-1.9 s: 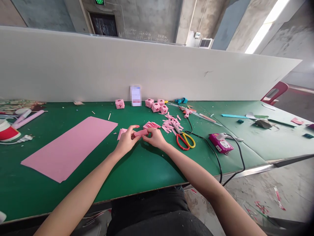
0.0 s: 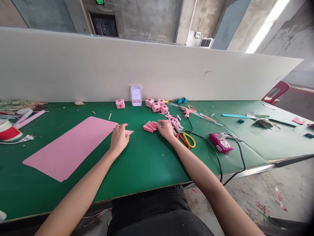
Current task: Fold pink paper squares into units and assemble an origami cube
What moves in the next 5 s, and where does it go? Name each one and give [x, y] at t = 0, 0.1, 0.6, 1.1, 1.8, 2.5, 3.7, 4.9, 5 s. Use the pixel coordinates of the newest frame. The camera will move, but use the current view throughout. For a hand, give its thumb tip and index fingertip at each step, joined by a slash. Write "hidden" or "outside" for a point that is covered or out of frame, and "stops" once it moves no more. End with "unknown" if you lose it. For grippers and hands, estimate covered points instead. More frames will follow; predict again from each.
small folded pink paper: [128, 132] [129, 133] [136, 132] [138, 135] [141, 127] [143, 130] [141, 134] stops
left hand: [126, 134]/[128, 126] [126, 134]/[129, 125] [136, 130]/[133, 125] [139, 132]/[136, 128] [135, 127]/[134, 126] [144, 133]/[140, 126] [143, 133]/[139, 126] [142, 131]/[137, 127] [141, 130]/[136, 127]
right hand: [157, 124]/[157, 122] [158, 124]/[157, 121] [145, 130]/[145, 125] [144, 133]/[146, 133] [147, 128]/[148, 130] [141, 130]/[142, 133] [142, 130]/[144, 127] [142, 130]/[141, 131] [141, 130]/[141, 131]

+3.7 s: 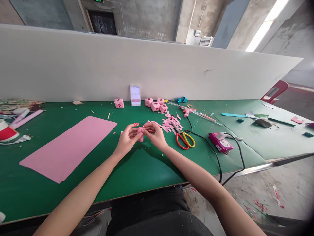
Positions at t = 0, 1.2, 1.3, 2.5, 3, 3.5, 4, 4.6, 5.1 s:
small folded pink paper: [141, 134] [140, 134] [140, 134] [139, 136] [139, 132] [141, 133] [142, 133] [141, 134] [142, 124]
left hand: [143, 133]/[138, 126] [141, 130]/[136, 127] [140, 130]/[135, 126] [139, 130]/[130, 120] [139, 131]/[134, 122] [140, 134]/[139, 122] [139, 133]/[138, 124] [140, 134]/[139, 125] [134, 127]/[129, 121]
right hand: [141, 130]/[144, 127] [141, 130]/[140, 131] [141, 130]/[140, 131] [140, 130]/[142, 133] [139, 133]/[140, 131] [143, 134]/[143, 135] [147, 131]/[147, 132] [141, 135]/[141, 136] [146, 125]/[147, 128]

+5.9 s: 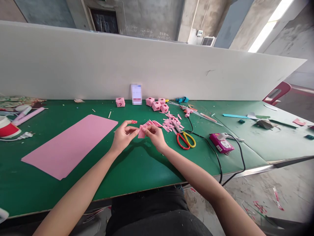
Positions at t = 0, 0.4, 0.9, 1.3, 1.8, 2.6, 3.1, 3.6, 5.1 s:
small folded pink paper: [142, 132] [144, 132] [140, 132] [139, 132] [139, 133] [138, 134] [140, 134] [143, 134] [164, 122]
left hand: [140, 130]/[135, 123] [142, 132]/[137, 124] [141, 130]/[136, 124] [141, 134]/[140, 126] [141, 135]/[141, 127] [140, 135]/[140, 126] [140, 129]/[137, 125] [143, 134]/[142, 128] [131, 134]/[126, 124]
right hand: [142, 128]/[145, 132] [143, 129]/[146, 132] [140, 131]/[142, 133] [143, 135]/[142, 134] [143, 137]/[143, 137] [140, 135]/[141, 135] [147, 134]/[140, 132] [144, 135]/[143, 136] [162, 122]/[160, 124]

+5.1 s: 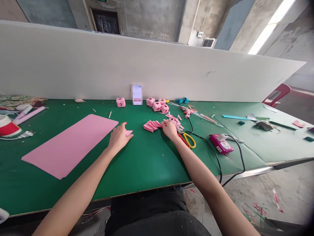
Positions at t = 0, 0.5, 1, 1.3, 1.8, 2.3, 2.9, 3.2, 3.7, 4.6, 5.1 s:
small folded pink paper: [128, 132] [131, 132] [138, 131] [140, 134] [142, 133] [142, 133] [144, 133] [145, 131] [143, 134] stops
left hand: [131, 134]/[126, 124] [132, 130]/[130, 123] [136, 127]/[134, 124] [137, 127]/[136, 125] [140, 131]/[136, 123] [141, 132]/[137, 123] [139, 129]/[133, 120] [144, 133]/[140, 124] [140, 130]/[135, 123] [140, 128]/[136, 123] [139, 127]/[135, 123]
right hand: [163, 123]/[161, 125] [156, 124]/[154, 123] [139, 138]/[138, 126] [138, 139]/[138, 130] [139, 137]/[142, 132] [139, 136]/[141, 131] [139, 134]/[143, 132] [140, 132]/[146, 132] [140, 132]/[142, 137] [144, 127]/[144, 132] [144, 128]/[143, 133]

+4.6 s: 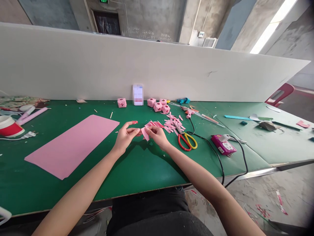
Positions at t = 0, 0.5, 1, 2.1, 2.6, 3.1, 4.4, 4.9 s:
small folded pink paper: [145, 134] [145, 134] [145, 134] [143, 138] [142, 137] [141, 138] [144, 135] [142, 133]
right hand: [145, 128]/[145, 133] [145, 128]/[144, 133] [144, 128]/[145, 133] [141, 134]/[142, 136] [140, 135]/[143, 138] [139, 139]/[141, 140] [149, 131]/[149, 132] [142, 135]/[141, 136]

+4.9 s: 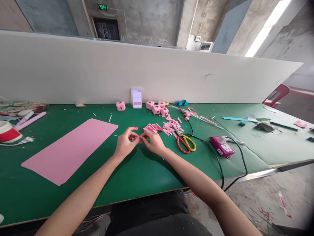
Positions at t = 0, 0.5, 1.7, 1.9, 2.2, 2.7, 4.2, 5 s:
small folded pink paper: [141, 136] [147, 131] [143, 134] [143, 133] [143, 132] [141, 133] [163, 120] [158, 126]
left hand: [140, 137]/[138, 129] [131, 132]/[126, 123] [142, 137]/[139, 131] [142, 137]/[138, 131] [141, 136]/[138, 130] [141, 137]/[139, 129] [131, 134]/[131, 128] [134, 135]/[134, 131]
right hand: [141, 138]/[140, 139] [150, 129]/[149, 131] [146, 138]/[149, 139] [148, 136]/[149, 137] [150, 135]/[150, 136] [143, 138]/[143, 139] [165, 123]/[163, 121] [159, 128]/[159, 127]

